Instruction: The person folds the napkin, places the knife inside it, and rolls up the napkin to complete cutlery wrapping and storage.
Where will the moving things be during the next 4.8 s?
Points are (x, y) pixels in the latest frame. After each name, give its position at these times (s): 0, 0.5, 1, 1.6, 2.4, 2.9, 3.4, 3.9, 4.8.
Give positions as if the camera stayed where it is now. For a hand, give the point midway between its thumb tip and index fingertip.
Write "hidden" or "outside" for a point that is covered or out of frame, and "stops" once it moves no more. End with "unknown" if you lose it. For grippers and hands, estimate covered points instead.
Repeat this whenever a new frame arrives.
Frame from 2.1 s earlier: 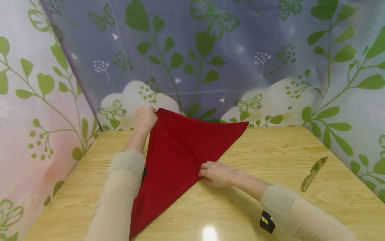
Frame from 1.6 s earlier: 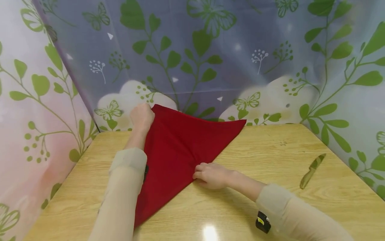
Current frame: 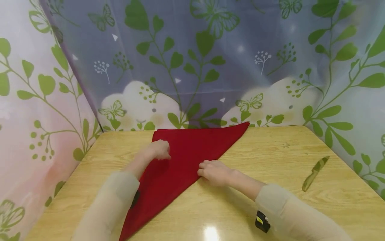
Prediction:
red cloth napkin: (179, 158) (178, 156) (182, 154) (187, 157) (190, 154) (195, 154) (198, 155) (201, 159) (207, 167)
left hand: (171, 157) (183, 185) (180, 184) (171, 189) (156, 187) (152, 181) (149, 179) (147, 180) (141, 183)
right hand: (202, 174) (208, 163) (211, 163) (216, 168) (244, 156) (253, 161) (259, 166) (264, 175) (276, 184)

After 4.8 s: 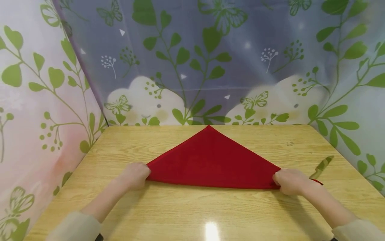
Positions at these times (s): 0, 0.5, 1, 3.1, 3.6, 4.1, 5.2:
gold table knife: (318, 172) (318, 172) (318, 172) hidden hidden hidden (280, 148)
left hand: (146, 176) (140, 180) (139, 180) (146, 186) stops

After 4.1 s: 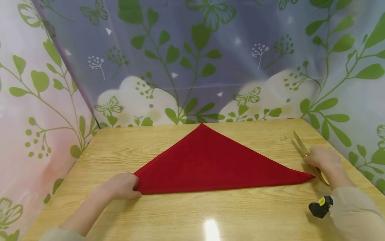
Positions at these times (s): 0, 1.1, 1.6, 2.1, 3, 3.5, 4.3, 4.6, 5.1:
gold table knife: hidden (273, 144) (249, 150) (227, 164) (214, 182) stops

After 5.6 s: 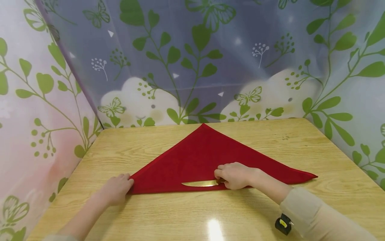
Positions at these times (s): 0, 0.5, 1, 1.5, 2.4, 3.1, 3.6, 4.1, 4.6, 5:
left hand: (132, 188) (125, 185) (123, 178) (119, 179) (140, 158) (171, 156) (188, 153) (195, 153) (181, 175) (179, 180)
right hand: (221, 179) (222, 179) (223, 178) (223, 178) (224, 177) (218, 168) (203, 155) (201, 155) (210, 149) (223, 158)

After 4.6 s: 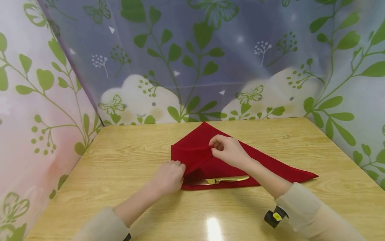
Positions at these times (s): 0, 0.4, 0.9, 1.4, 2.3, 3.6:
left hand: (182, 174) (179, 178) (182, 180) (181, 184) (185, 185) (185, 185)
right hand: (211, 147) (224, 157) (235, 167) (241, 173) (247, 174) (254, 170)

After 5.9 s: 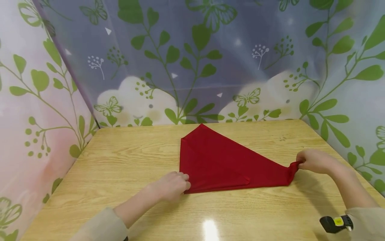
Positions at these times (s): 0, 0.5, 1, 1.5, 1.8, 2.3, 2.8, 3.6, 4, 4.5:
left hand: (183, 187) (182, 188) (184, 188) (193, 179) (198, 173) (210, 161) (207, 164) (185, 172) (183, 181) (182, 185)

